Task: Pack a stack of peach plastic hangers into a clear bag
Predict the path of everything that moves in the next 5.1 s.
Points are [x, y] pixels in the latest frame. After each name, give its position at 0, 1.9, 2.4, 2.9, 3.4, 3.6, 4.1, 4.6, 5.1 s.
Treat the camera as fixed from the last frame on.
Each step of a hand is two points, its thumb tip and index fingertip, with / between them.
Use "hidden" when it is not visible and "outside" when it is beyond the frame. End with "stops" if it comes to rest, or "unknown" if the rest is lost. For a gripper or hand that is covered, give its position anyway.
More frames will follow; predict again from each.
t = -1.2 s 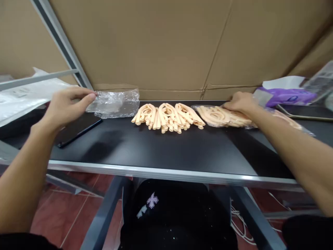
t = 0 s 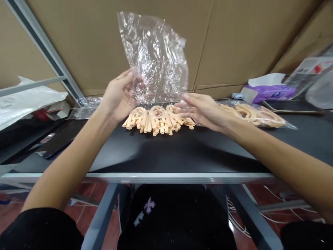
clear plastic bag: [155, 61] [115, 146] [118, 145] [117, 145] [118, 144] [120, 144] [110, 138] [108, 140] [119, 149]
peach folding hanger: [181, 117] [178, 114] [177, 114] [180, 112] [180, 105] [180, 102] [156, 141] [153, 146] [150, 146]
right hand: [179, 96]/[181, 100] [176, 118]/[182, 114] [181, 119]/[184, 111] [185, 117]/[187, 115] unknown

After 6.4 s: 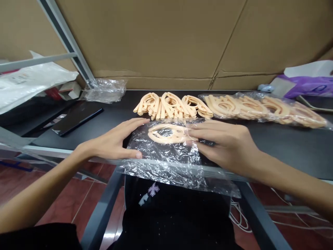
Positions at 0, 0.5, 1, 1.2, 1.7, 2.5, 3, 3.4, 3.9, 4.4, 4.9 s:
clear plastic bag: [174, 158] [169, 157] [167, 155] [165, 152] [171, 155] [171, 155] [171, 154] [172, 154] [168, 154] [165, 153] [169, 154]
peach folding hanger: [171, 134] [164, 135] [159, 135] stops
peach folding hanger: [197, 106] [197, 106] [197, 106] [197, 106] [201, 104] [196, 103] [216, 97] [225, 159] [167, 157] [151, 162] [152, 162]
right hand: [194, 140]/[188, 142] [188, 141]/[181, 143] [185, 145]/[176, 147] [182, 152]/[172, 147] [204, 116]/[198, 112] [197, 112]/[200, 105] [234, 95]/[235, 94] [259, 168]/[264, 160] [196, 154]/[193, 145] [191, 148]/[175, 143] [188, 114]/[199, 106]

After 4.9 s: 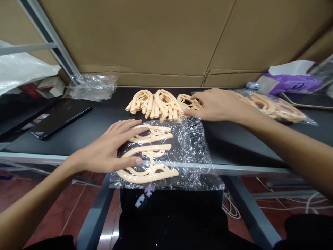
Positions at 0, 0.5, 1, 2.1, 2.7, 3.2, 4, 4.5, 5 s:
clear plastic bag: [165, 154] [166, 154] [166, 155] [155, 151] [161, 150] stops
peach folding hanger: [189, 103] [192, 100] hidden [153, 132] [147, 130] stops
peach folding hanger: hidden hidden [189, 106] [189, 106] [189, 105] [191, 110] [205, 129] [217, 136] hidden
left hand: [144, 162]/[147, 129] [142, 161]/[146, 129] [143, 163]/[148, 128] [145, 162]/[148, 124] [142, 162]/[147, 121] [141, 161]/[147, 126] [140, 160]/[148, 124] stops
right hand: [183, 112]/[193, 104] [192, 106]/[196, 95] unknown

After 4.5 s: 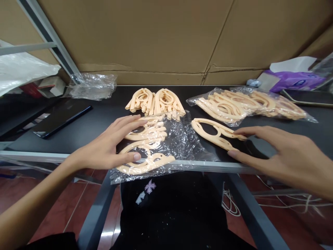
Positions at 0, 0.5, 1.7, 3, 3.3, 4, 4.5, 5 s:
peach folding hanger: [216, 133] hidden [149, 147] [147, 148] [147, 148] hidden hidden hidden
peach folding hanger: [169, 101] [169, 101] [169, 101] [189, 93] [215, 133] [158, 137] [144, 136] [144, 135]
left hand: [141, 158]/[147, 122] [142, 159]/[148, 122] [141, 155]/[147, 123] [141, 154]/[145, 124] [141, 152]/[144, 123] [141, 150]/[146, 121] stops

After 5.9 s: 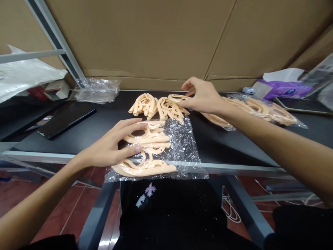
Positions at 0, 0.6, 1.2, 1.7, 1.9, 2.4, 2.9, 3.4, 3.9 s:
clear plastic bag: [157, 151] [158, 150] [156, 150] [153, 151] [153, 154] [178, 167] [242, 160] [227, 146] [221, 146]
peach folding hanger: [144, 164] [144, 164] [142, 167] [136, 169] [136, 169] [160, 176] hidden hidden hidden
peach folding hanger: [182, 100] [204, 155] [158, 160] [142, 155] [142, 155] [169, 157] hidden hidden hidden
left hand: [143, 150]/[146, 127] [143, 149]/[147, 127] [143, 149]/[146, 126] [144, 152]/[145, 127] [144, 152]/[146, 128] [169, 158]/[176, 132] [240, 175]/[236, 146] [280, 191]/[256, 192] [234, 176]/[236, 177]
right hand: [180, 106]/[181, 92] [230, 166]/[225, 153] [183, 163]/[181, 153] [162, 161]/[165, 159] [195, 142]/[185, 140] [215, 146]/[208, 149] [268, 141]/[269, 147] [273, 149]/[281, 147] [282, 155]/[273, 164]

